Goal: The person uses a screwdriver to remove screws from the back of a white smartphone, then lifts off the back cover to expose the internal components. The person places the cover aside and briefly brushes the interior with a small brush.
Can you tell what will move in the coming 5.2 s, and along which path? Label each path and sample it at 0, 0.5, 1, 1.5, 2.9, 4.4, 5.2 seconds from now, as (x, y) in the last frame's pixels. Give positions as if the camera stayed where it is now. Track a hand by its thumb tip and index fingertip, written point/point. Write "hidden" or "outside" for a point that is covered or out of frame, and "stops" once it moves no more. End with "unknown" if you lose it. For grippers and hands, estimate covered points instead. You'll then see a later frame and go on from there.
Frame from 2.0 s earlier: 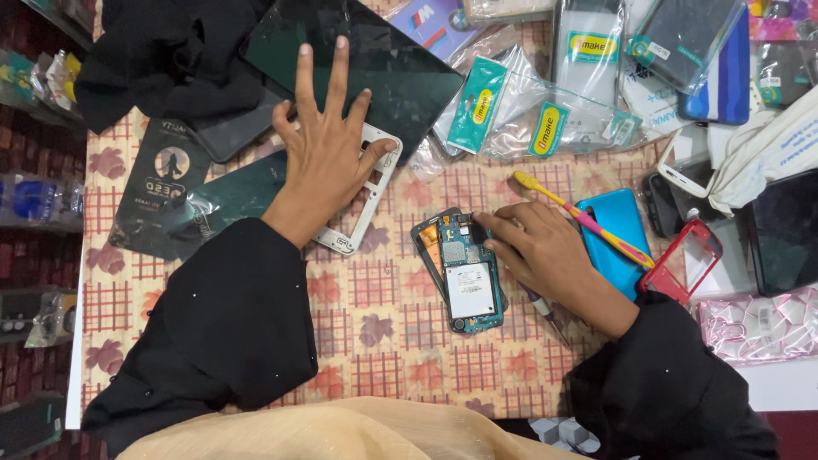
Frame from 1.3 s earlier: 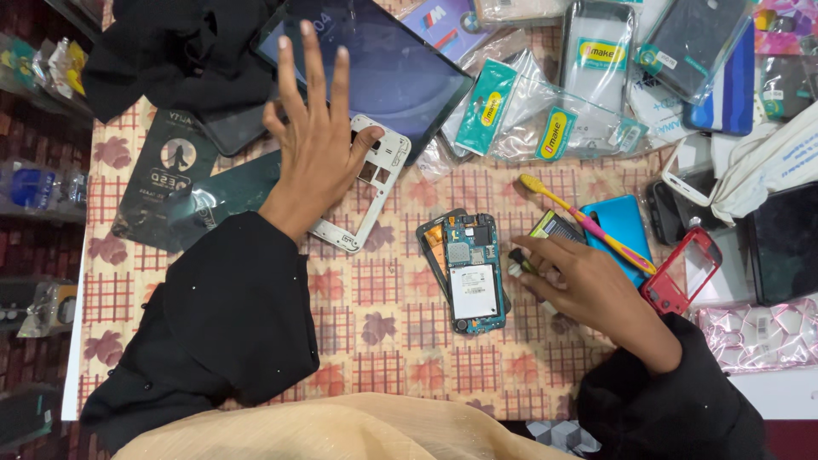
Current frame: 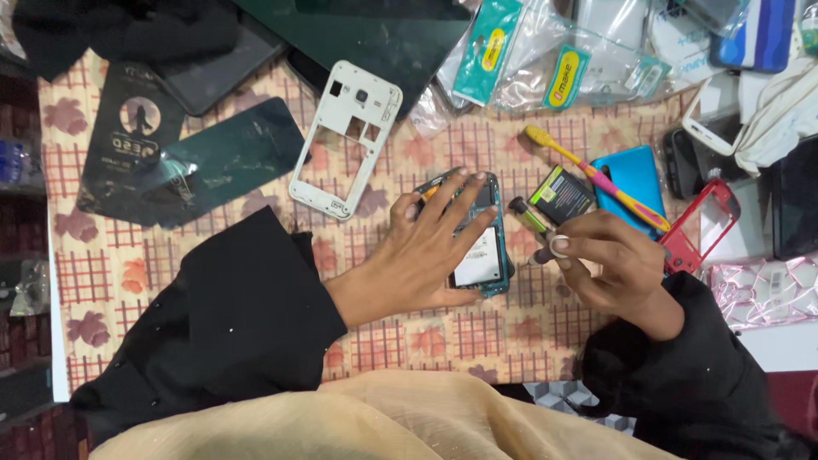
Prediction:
purple-handled screwdriver: (548, 252) (562, 257) (542, 207) (553, 180) (562, 164) stops
yellow and pink toothbrush: (597, 178) (597, 178) (597, 178) (597, 178) (597, 178) (597, 178) (619, 136)
teal main circuit board: (483, 198) (483, 198) (483, 198) (483, 198) (483, 198) (594, 212) (627, 213)
left hand: (476, 298)/(486, 212) (478, 307)/(476, 269) (470, 298)/(465, 289) (478, 300)/(453, 312) (456, 247)/(450, 191) (458, 304)/(469, 287) (505, 283)/(526, 265)
right hand: (561, 246)/(562, 234) (562, 275)/(568, 287) (548, 239)/(527, 223) (545, 239)/(522, 219) (543, 239)/(517, 217) (601, 205)/(591, 171) (602, 157)/(613, 138)

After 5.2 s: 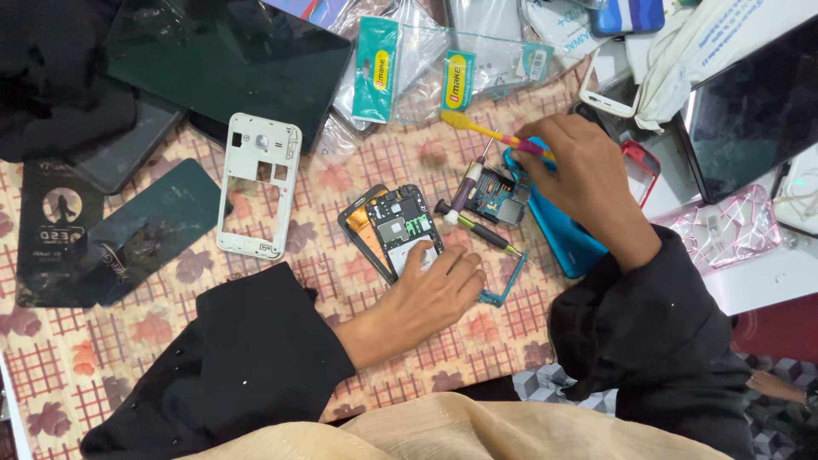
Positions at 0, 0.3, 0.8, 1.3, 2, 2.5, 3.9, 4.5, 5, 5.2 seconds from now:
yellow and pink toothbrush: (514, 142) (456, 220) (498, 215) (449, 260) (489, 210) (499, 251) (519, 159) stops
L-shaped teal circuit board strip: (497, 298) (497, 298) (497, 298) (497, 298) (497, 298) (497, 298) (488, 306) (490, 310) (480, 314) (476, 316)
left hand: (459, 294)/(473, 272) (439, 304)/(439, 255) (409, 321)/(413, 285) (423, 333)/(410, 296) (420, 337)/(407, 300) stops
right hand: (519, 157)/(524, 138) (470, 230)/(458, 207) (513, 229)/(511, 197) (481, 259)/(474, 253) (511, 240)/(501, 231) (525, 259)/(512, 252) (496, 346)/(501, 317) (491, 334)/(473, 291) (466, 351)/(449, 335) (465, 349)/(442, 338)

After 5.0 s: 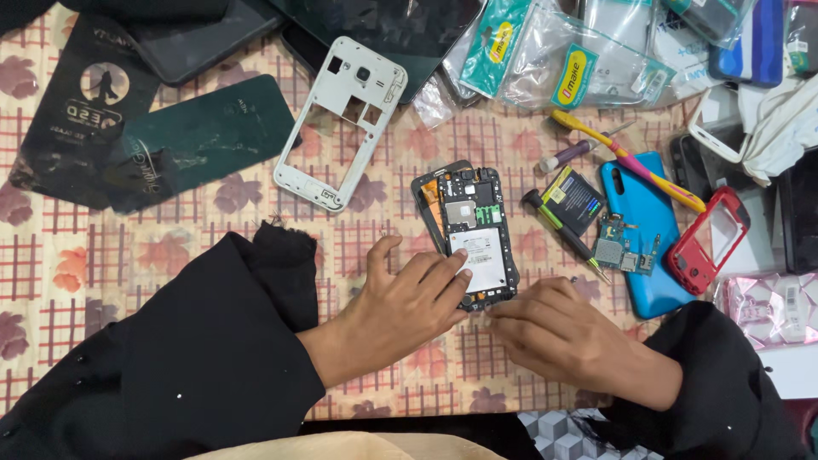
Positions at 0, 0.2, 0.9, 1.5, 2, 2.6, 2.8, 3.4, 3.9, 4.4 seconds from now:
L-shaped teal circuit board strip: (526, 310) (522, 311) (506, 312) (491, 316) (493, 300) (485, 303) (489, 310) (489, 303) (492, 301) (495, 300)
left hand: (459, 318)/(457, 273) (458, 320)/(458, 273) (456, 315)/(458, 275) (456, 319)/(457, 277) (457, 315)/(459, 278) (457, 317)/(458, 277) (457, 315)/(460, 275) (452, 306)/(466, 281) (457, 313)/(474, 299) (455, 319)/(467, 311)
right hand: (508, 344)/(499, 323) (507, 342)/(487, 325) (528, 341)/(511, 312) (517, 346)/(503, 329) (509, 327)/(506, 307) (501, 326)/(501, 307) (513, 324)/(504, 305) (522, 325)/(503, 307) stops

